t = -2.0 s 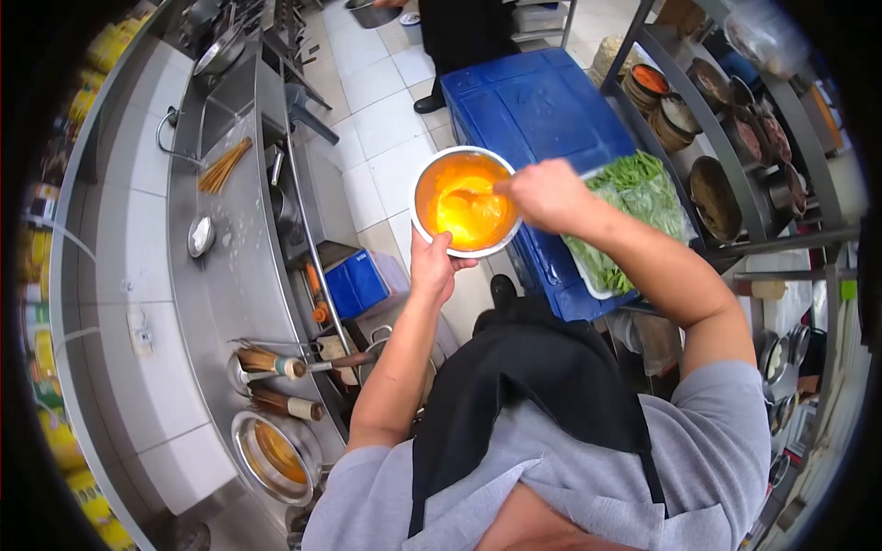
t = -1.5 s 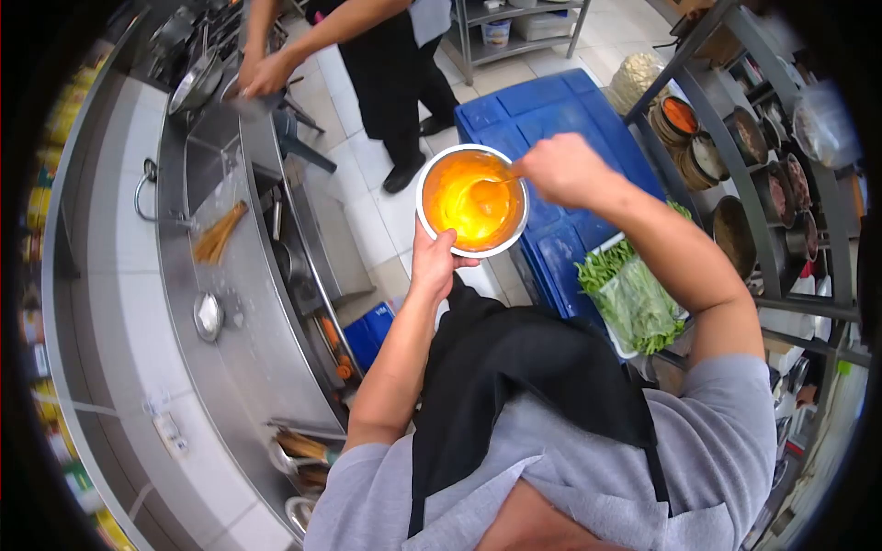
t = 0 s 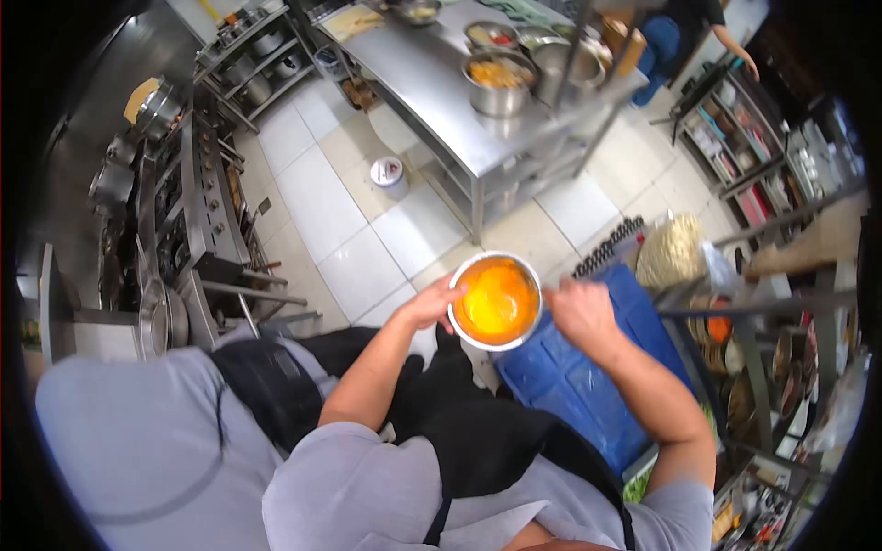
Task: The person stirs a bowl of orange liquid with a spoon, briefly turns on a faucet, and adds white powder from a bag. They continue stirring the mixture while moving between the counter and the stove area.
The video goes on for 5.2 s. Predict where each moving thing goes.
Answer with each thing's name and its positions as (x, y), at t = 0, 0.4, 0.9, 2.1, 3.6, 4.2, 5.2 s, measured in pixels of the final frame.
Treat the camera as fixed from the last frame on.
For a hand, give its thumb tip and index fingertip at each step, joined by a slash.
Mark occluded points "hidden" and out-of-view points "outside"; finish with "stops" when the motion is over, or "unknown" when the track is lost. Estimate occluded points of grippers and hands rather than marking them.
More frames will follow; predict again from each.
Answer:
steel bowl of orange mixture: (495, 300) (400, 189) (385, 103) (386, 34) stops
metal spoon: (531, 285) (416, 172) (399, 97) (402, 44) stops
red-topped plastic bag of white powder: hidden hidden hidden hidden (351, 19) (385, 23) (375, 30)
left hand: (467, 285)/(468, 273) (368, 184)/(376, 181) (352, 93)/(358, 96) (364, 60)/(361, 55) (341, 0)/outside (386, 17)/(393, 16) (380, 9)/(388, 9)
right hand: (556, 301)/(553, 298) (447, 173)/(434, 169) (413, 94)/(406, 87) (362, 65)/(380, 69) (349, 37)/(373, 39) (378, 24)/(399, 20) (367, 42)/(388, 45)

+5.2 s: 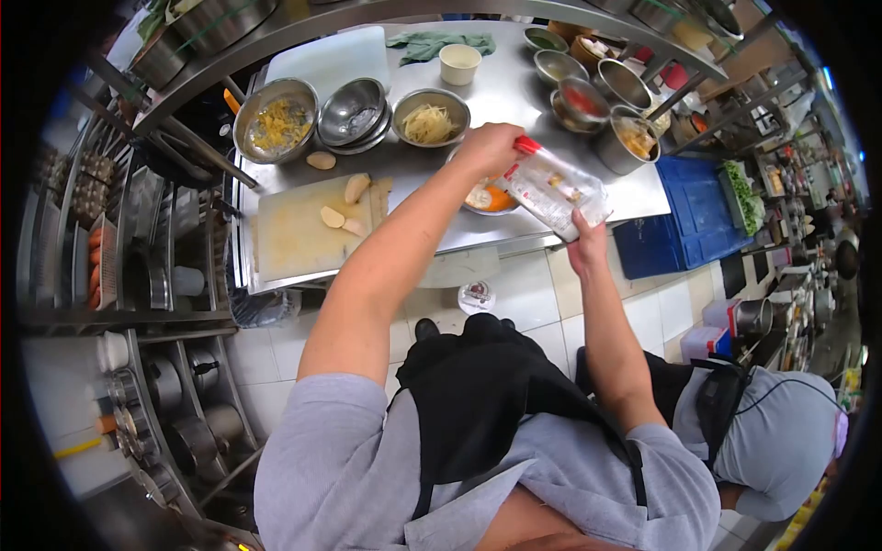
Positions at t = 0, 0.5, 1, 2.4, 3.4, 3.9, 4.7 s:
steel bowl of orange mixture: (488, 190) (488, 190) (488, 190) (488, 190) (526, 204) (650, 234) (724, 242)
metal spoon: (514, 178) (514, 178) (514, 178) (514, 182) (542, 215) (669, 244) (727, 249)
red-topped plastic bag of white powder: (553, 189) (555, 202) (462, 304) hidden hidden hidden hidden
left hand: (523, 154)/(518, 145) (577, 165)/(577, 156) (444, 316)/(439, 304) (315, 290)/(308, 282) (498, 211)/(499, 205) (631, 231)/(631, 225) (714, 231)/(715, 230)
right hand: (573, 210)/(585, 192) (561, 234)/(543, 221) (494, 323)/(480, 299) (540, 189)/(536, 188) (569, 223)/(562, 221) (684, 265)/(678, 261) (736, 261)/(733, 259)

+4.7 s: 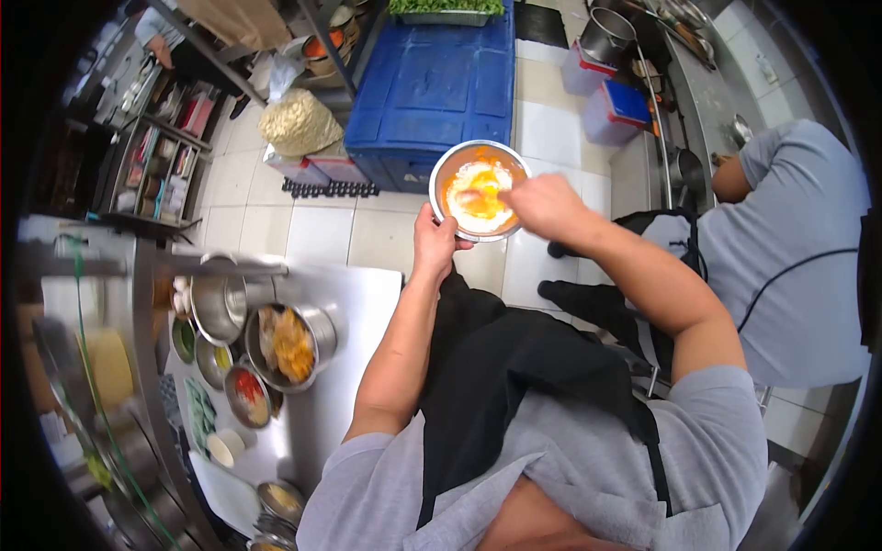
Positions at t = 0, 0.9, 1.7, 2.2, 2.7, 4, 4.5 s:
steel bowl of orange mixture: (480, 190) (505, 31) outside outside outside outside outside
metal spoon: (493, 197) (536, 11) outside outside outside outside outside
left hand: (452, 218)/(452, 206) (487, 38)/(487, 36) (554, 0)/outside outside outside outside outside
right hand: (522, 206)/(516, 205) (555, 34)/(555, 38) outside outside outside outside outside

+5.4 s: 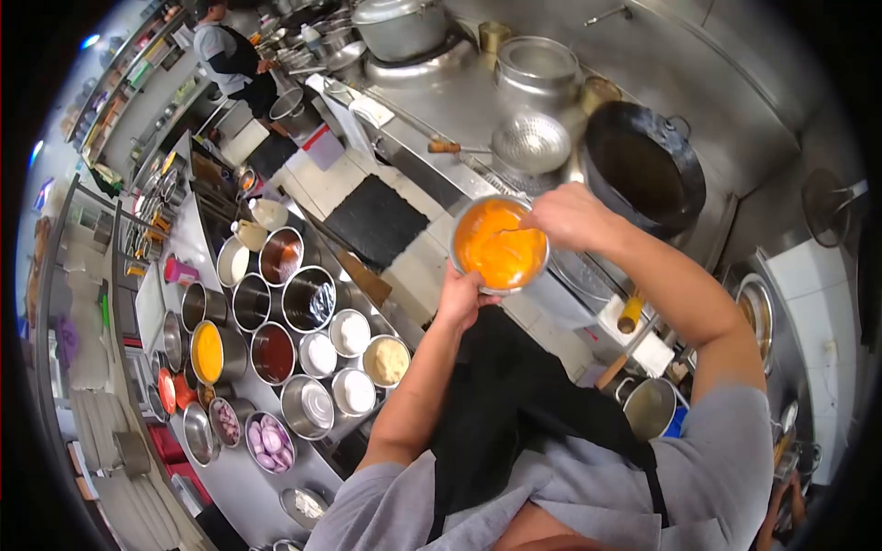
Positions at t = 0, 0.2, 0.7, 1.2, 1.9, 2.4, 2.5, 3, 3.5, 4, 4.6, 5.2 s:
steel bowl of orange mixture: (499, 244) (488, 232) (473, 224) (489, 243) (521, 242) (529, 246) (529, 251) (530, 243) (547, 256) (549, 251) (556, 227) (514, 190)
metal spoon: (517, 229) (521, 211) (482, 254) (513, 234) (530, 262) (541, 267) (565, 251) (571, 230) (574, 258) (581, 248) (578, 227) (520, 203)
left hand: (484, 276)/(475, 244) (468, 263)/(459, 228) (458, 253)/(449, 224) (460, 252)/(464, 237) (493, 247)/(496, 235) (498, 249)/(502, 240) (499, 253)/(503, 242) (499, 243)/(501, 230) (523, 259)/(522, 246) (529, 258)/(524, 241) (536, 230)/(528, 220) (493, 191)/(486, 180)
right hand: (547, 227)/(537, 228) (553, 220)/(542, 217) (514, 261)/(501, 255) (525, 262)/(521, 254) (553, 284)/(547, 284) (568, 286)/(558, 281) (586, 273)/(577, 269) (603, 253)/(585, 236) (585, 283)/(575, 276) (601, 265)/(587, 259) (598, 244)/(586, 243) (545, 209)/(536, 208)

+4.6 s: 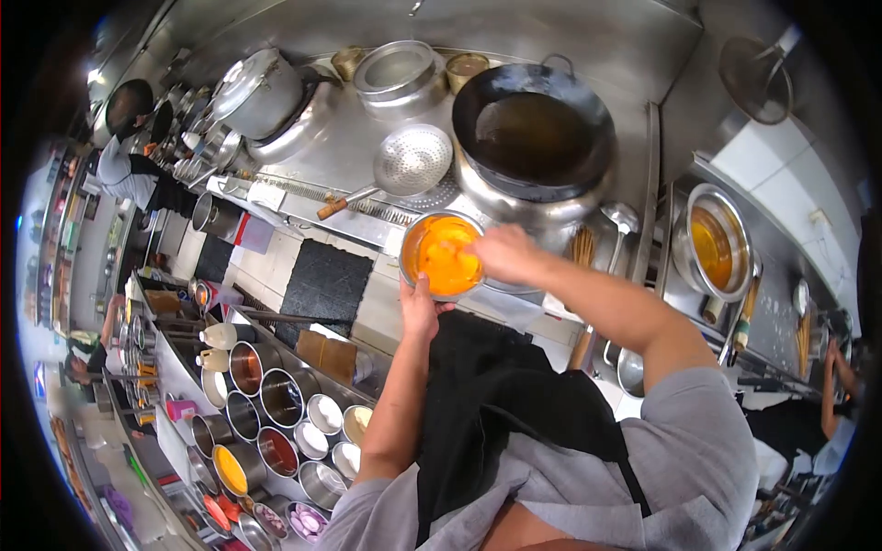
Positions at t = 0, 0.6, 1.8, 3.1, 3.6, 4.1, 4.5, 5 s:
steel bowl of orange mixture: (444, 255) (397, 232) (386, 190) (396, 203) (395, 196) (386, 185) (387, 175) (384, 188)
metal spoon: (460, 249) (406, 243) (392, 175) (397, 210) (398, 193) (410, 180) (395, 161) (406, 186)
left hand: (422, 271)/(416, 260) (377, 243)/(371, 232) (369, 209)/(365, 201) (389, 230)/(380, 204) (388, 227)/(381, 203) (384, 215)/(365, 190) (385, 207)/(371, 182) (383, 212)/(371, 191)
right hand: (488, 258)/(477, 260) (429, 239)/(423, 240) (409, 176)/(399, 173) (423, 214)/(420, 215) (426, 198)/(415, 197) (438, 186)/(425, 183) (426, 164)/(409, 163) (439, 184)/(424, 187)

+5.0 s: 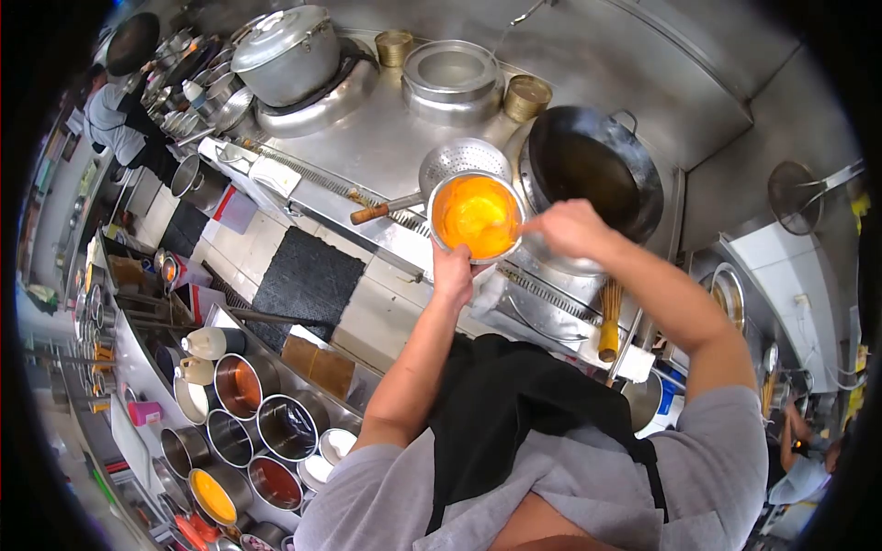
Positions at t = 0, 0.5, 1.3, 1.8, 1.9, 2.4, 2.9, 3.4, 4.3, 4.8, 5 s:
steel bowl of orange mixture: (475, 218) (491, 207) (484, 209) (490, 212) (486, 219) (491, 219) (504, 239) (506, 240) (472, 233) (455, 211) (447, 208)
metal spoon: (510, 226) (494, 191) (523, 192) (526, 232) (554, 247) (576, 250) (574, 258) (544, 261) (551, 218) stops
long steel ladle with wooden handle: (633, 328) (633, 328) (633, 328) (633, 328) (633, 328) (633, 328) (633, 328) (633, 328) (633, 328) (649, 325) (672, 321)
left hand: (473, 246)/(455, 216) (479, 241)/(472, 206) (460, 227)/(458, 213) (451, 218)/(468, 214) (445, 224)/(460, 220) (452, 221)/(460, 218) (484, 261)/(477, 235) (487, 264)/(480, 234) (456, 262)/(447, 236) (441, 241)/(432, 216) (432, 238)/(423, 214)
right hand: (553, 236)/(528, 232) (536, 202)/(513, 195) (546, 197)/(534, 193) (544, 239)/(523, 233) (562, 242)/(537, 239) (570, 256)/(566, 249) (579, 262)/(558, 257) (550, 271)/(540, 268) (645, 285)/(646, 283) (613, 382)/(625, 380) (626, 389)/(642, 380)

